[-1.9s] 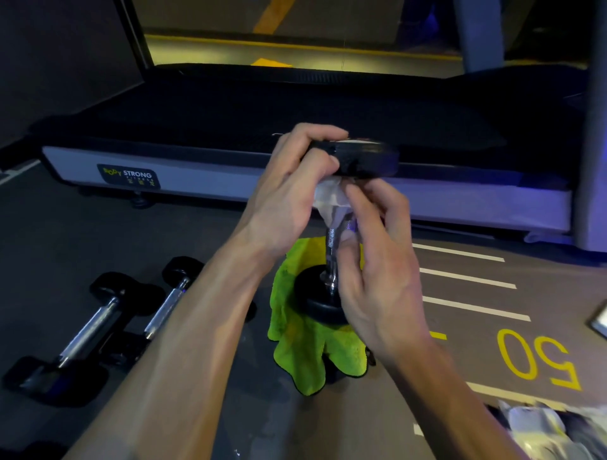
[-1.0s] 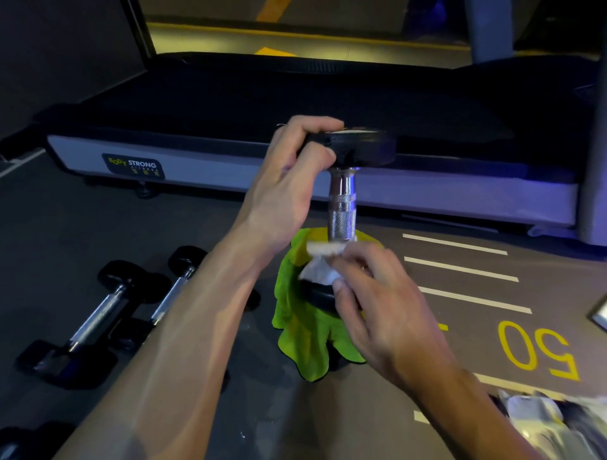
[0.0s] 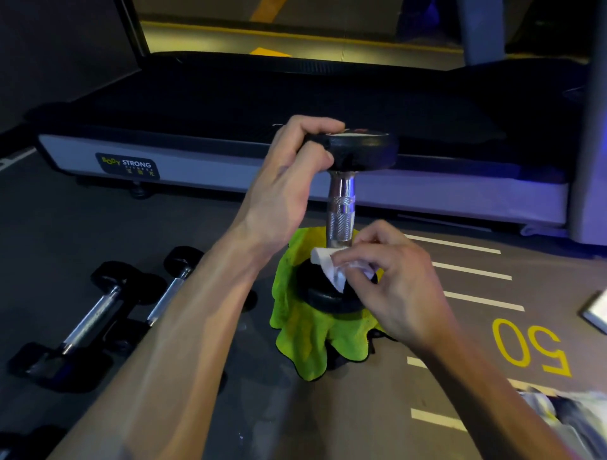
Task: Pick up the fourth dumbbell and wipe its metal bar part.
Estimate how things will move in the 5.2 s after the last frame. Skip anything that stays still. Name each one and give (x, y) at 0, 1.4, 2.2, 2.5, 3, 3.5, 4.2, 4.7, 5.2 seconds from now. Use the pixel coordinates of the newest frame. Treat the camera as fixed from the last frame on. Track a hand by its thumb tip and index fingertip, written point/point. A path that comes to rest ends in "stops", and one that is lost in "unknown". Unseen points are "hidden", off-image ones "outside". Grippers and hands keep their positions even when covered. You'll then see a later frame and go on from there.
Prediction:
white wet wipe: (335, 265) (334, 276) (337, 249) (345, 215) (352, 201) (355, 194) (349, 201) (372, 256) (337, 265)
left hand: (321, 156)/(343, 136) (354, 153)/(346, 136) (355, 137)/(349, 126) (358, 135)/(351, 127) (327, 119)/(348, 124) (330, 116)/(348, 122) (328, 119)/(346, 126) (364, 143)/(344, 129) (359, 144)/(344, 129)
right hand: (349, 267)/(332, 265) (336, 283)/(323, 284) (343, 249)/(335, 248) (347, 227)/(337, 224) (346, 246)/(338, 193) (358, 207)/(367, 178) (339, 229)/(352, 187) (373, 261)/(364, 249) (346, 268)/(335, 268)

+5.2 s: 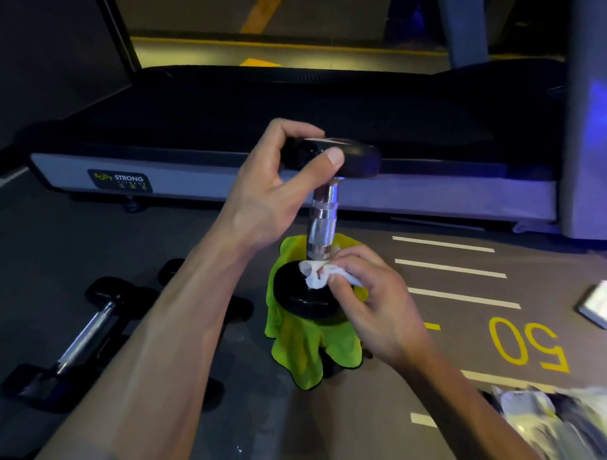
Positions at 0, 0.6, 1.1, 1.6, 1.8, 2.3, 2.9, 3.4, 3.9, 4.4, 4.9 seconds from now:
black dumbbell with chrome bar: (322, 228) (322, 226) (321, 227) (315, 226) (314, 225) (321, 226) (326, 224) (330, 215) (334, 213) (334, 210) (310, 212)
white wet wipe: (324, 273) (328, 225) (320, 210) (318, 222) (321, 252) (324, 275) (385, 208) (349, 200) (332, 208) (334, 198) (301, 189)
left hand: (337, 155)/(323, 140) (332, 156)/(322, 140) (335, 152)/(322, 138) (323, 152)/(310, 139) (315, 155)/(304, 138) (339, 166)/(319, 142) (340, 172)/(317, 143) (327, 159)/(314, 138) (332, 145)/(317, 129) (335, 140)/(319, 126) (305, 143)/(290, 133)
right hand: (333, 275)/(323, 276) (342, 230)/(326, 224) (323, 230)/(321, 190) (311, 260)/(312, 216) (321, 263)/(313, 251) (320, 275)/(314, 258) (419, 176)/(399, 181) (393, 191)/(362, 165) (346, 221)/(351, 178) (352, 179)/(347, 190) (287, 175)/(290, 172)

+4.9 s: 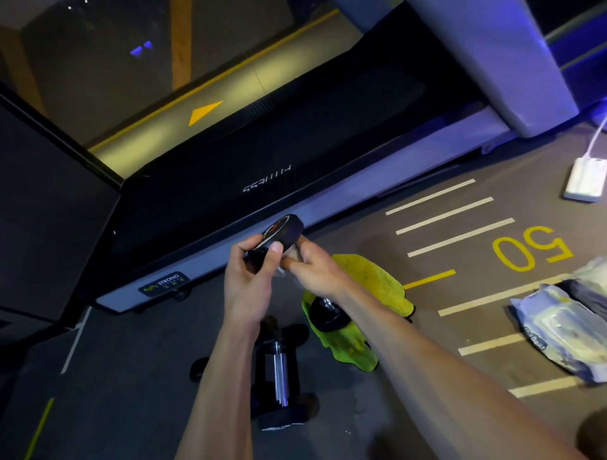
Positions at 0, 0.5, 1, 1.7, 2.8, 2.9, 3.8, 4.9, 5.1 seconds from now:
black dumbbell with chrome bar: (302, 275) (307, 276) (301, 280) (299, 281) (298, 281) (298, 281) (310, 284) (319, 281) (314, 278)
white wet wipe: (289, 261) (286, 265) (283, 269) (283, 268) (302, 290) (304, 292) (325, 268) (340, 300) (319, 284)
left hand: (275, 243)/(264, 235) (275, 258)/(264, 248) (266, 262)/(256, 254) (261, 264)/(252, 259) (263, 268)/(254, 263) (264, 268)/(254, 263) (290, 263)/(274, 252) (302, 262)/(282, 247) (292, 257)/(274, 245)
right hand: (276, 259)/(277, 253) (277, 265)/(280, 262) (283, 257)/(278, 273) (276, 270)/(280, 274) (309, 305)/(304, 273) (311, 307)/(310, 288) (314, 261)/(319, 301) (342, 298)/(337, 313) (323, 286)/(317, 299)

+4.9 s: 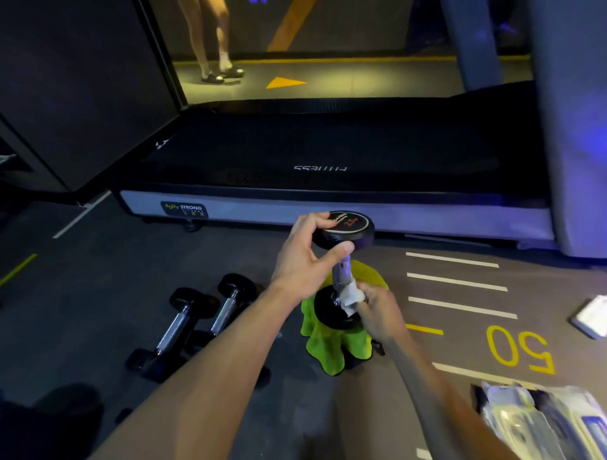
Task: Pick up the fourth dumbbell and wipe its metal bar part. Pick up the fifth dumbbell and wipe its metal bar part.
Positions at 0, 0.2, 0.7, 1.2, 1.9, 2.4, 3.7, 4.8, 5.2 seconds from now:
black dumbbell with chrome bar: (341, 272) (338, 268) (339, 269) (334, 271) (336, 265) (347, 259) (249, 339) stops
black dumbbell with chrome bar: hidden hidden hidden hidden outside hidden (113, 457) (177, 372) (311, 292)
white wet wipe: (350, 297) (342, 274) (362, 249) (351, 243) (334, 275) (334, 295) (231, 456) (264, 363) (356, 322)
left hand: (351, 245)/(337, 225) (344, 237)/(331, 220) (345, 235)/(332, 220) (325, 242)/(314, 227) (326, 246)/(307, 221) (336, 255)/(339, 271) (119, 448)/(112, 447) (193, 346)/(198, 347) (309, 251)/(312, 242)
right hand: (352, 297)/(344, 306) (344, 278)/(334, 286) (360, 231)/(339, 263) (350, 226)/(317, 244) (327, 288)/(329, 274) (338, 304)/(327, 285) outside/(220, 450) (272, 353)/(264, 361) (361, 324)/(351, 312)

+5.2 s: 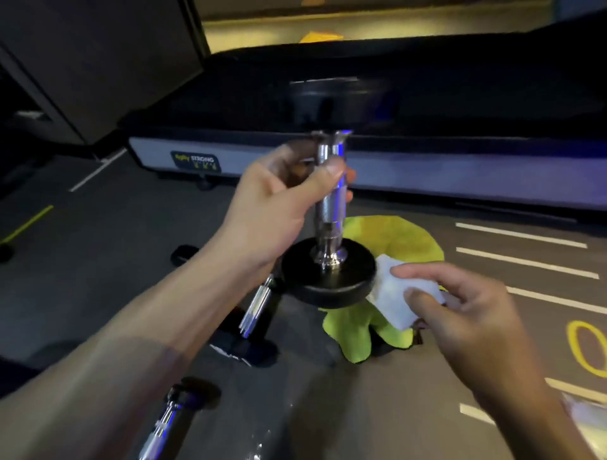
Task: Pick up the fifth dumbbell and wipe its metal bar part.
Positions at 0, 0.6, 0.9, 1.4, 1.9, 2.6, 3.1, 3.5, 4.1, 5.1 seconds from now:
black dumbbell with chrome bar: (330, 197) (437, 180) (427, 180) (407, 194) (397, 194) (401, 187) (396, 181) (396, 178) (395, 178) (394, 168)
white wet wipe: (400, 292) (465, 246) (455, 218) (416, 236) (378, 249) (442, 224) (393, 229) (391, 213) (388, 171) (409, 165)
left hand: (333, 170)/(338, 159) (416, 189)/(387, 161) (426, 181)/(386, 112) (424, 179)/(399, 113) (421, 178)/(397, 114) (437, 169)/(405, 109) (392, 104)/(407, 106) (394, 102)/(408, 104) (381, 102)/(406, 101) (376, 101)/(402, 101)
right hand: (407, 296)/(394, 276) (475, 256)/(475, 236) (466, 212)/(466, 192) (414, 246)/(405, 242) (383, 247)/(378, 259) (451, 217)/(448, 212) (389, 241)/(381, 236) (395, 222)/(387, 218) (397, 182)/(391, 176) (396, 153)/(392, 142)

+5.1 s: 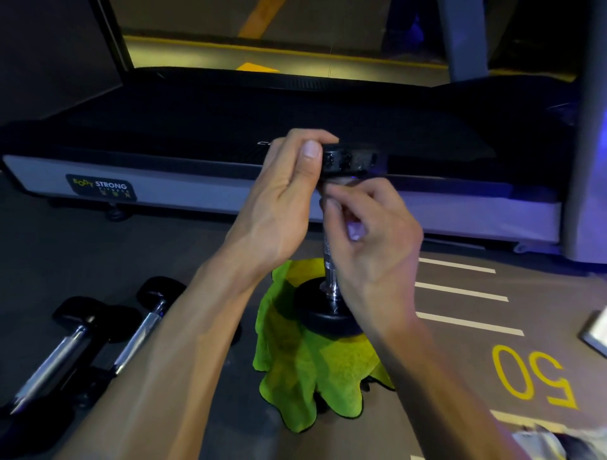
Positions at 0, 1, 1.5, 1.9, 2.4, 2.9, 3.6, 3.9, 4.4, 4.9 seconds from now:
white wet wipe: (349, 213) (344, 202) (349, 253) (325, 294) (345, 295) (320, 282) (330, 199) (328, 220) (354, 194) (324, 210)
left hand: (309, 141)/(338, 142) (319, 143)/(348, 147) (340, 144)/(337, 151) (345, 144)/(342, 154) (341, 148)/(339, 154) (343, 150)/(341, 154) (332, 144)/(335, 149) (329, 143)/(332, 147) (331, 147)/(337, 149) (327, 153)/(333, 153)
right hand: (334, 199)/(329, 187) (340, 229)/(331, 196) (353, 255)/(353, 239) (339, 298)/(317, 295) (360, 290)/(345, 285) (326, 292)/(325, 296) (345, 203)/(342, 198) (339, 236)/(337, 217) (358, 197)/(363, 187) (338, 220)/(335, 208)

